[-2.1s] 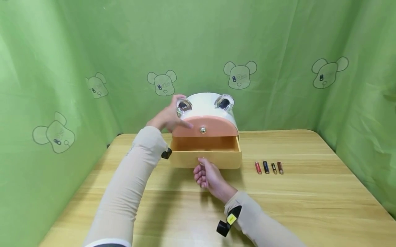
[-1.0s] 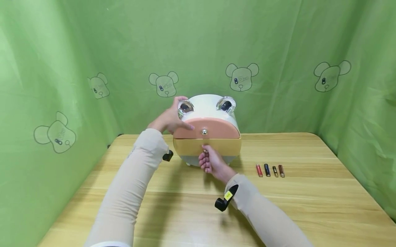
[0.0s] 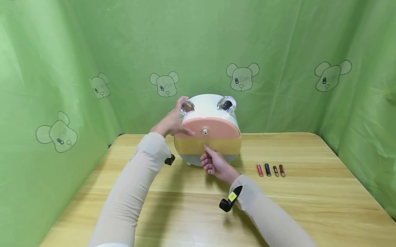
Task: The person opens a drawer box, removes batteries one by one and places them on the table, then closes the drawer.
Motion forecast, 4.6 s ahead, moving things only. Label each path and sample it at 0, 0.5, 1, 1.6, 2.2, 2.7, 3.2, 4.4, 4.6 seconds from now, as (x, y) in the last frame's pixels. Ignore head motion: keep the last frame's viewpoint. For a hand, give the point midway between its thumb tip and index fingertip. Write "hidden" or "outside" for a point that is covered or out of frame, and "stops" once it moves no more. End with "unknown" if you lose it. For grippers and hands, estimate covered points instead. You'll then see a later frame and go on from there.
gray drawer: (199, 160) (199, 160) (208, 160) (208, 159) (208, 162) (208, 168) (208, 175) (209, 180) (209, 180)
left hand: (200, 115) (201, 118) (202, 123) stops
right hand: (212, 151) (217, 166) (213, 164) (213, 162) (213, 167) (213, 176) (213, 185) (215, 194) (215, 194)

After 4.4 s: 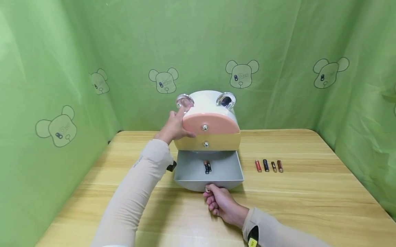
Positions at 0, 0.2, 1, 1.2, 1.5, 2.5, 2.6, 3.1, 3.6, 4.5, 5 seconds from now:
thin black and gold battery: (209, 166) (209, 166) (209, 166) (209, 166) (209, 166) (209, 166) (209, 166) (207, 169) (215, 175) (218, 176) (218, 174)
right hand: (215, 190) (215, 190) (209, 191) (209, 181) (207, 172) (212, 162) (213, 163) (215, 169) (219, 174) (219, 175) (224, 175)

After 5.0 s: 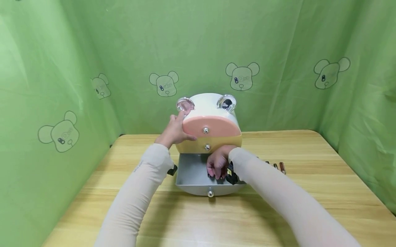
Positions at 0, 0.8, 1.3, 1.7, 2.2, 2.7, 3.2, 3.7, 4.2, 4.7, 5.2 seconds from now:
thin black and gold battery: (219, 178) (219, 174) (221, 171) (224, 168) (233, 166) (237, 167) (243, 166) (252, 164) (257, 160) (262, 156) (266, 156)
right hand: (225, 177) (226, 174) (227, 171) (231, 167) (239, 166) (242, 166) (247, 165) (254, 162) (260, 157) (266, 152) (269, 152)

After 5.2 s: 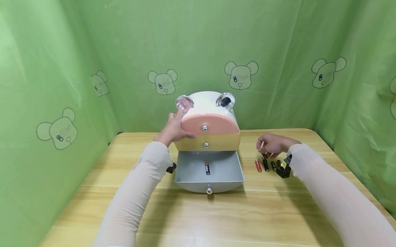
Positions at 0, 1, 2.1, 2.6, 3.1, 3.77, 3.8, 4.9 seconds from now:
right hand: (267, 150) (273, 151) (273, 155) (273, 155) (274, 156) (269, 148) (268, 148) (253, 150)

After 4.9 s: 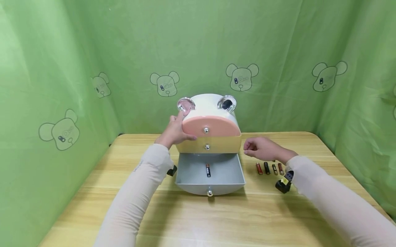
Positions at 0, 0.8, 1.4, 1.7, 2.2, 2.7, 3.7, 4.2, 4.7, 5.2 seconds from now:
right hand: (254, 152) (242, 154) (231, 160) (227, 162) (223, 166) (218, 170) stops

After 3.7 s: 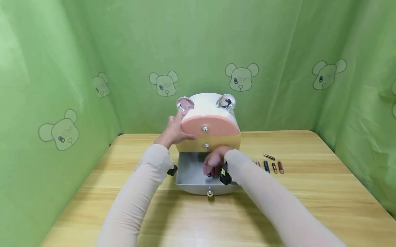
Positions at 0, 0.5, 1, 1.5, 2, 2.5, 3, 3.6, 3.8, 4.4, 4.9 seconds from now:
black battery with copper top: (209, 174) (210, 173) (211, 175) (210, 172) (210, 168) (216, 165) (225, 164) (234, 162) (239, 161) (249, 161) (261, 158)
right hand: (216, 174) (217, 173) (217, 175) (217, 172) (220, 167) (225, 163) (232, 159) (242, 157) (247, 156) (257, 154) (267, 152)

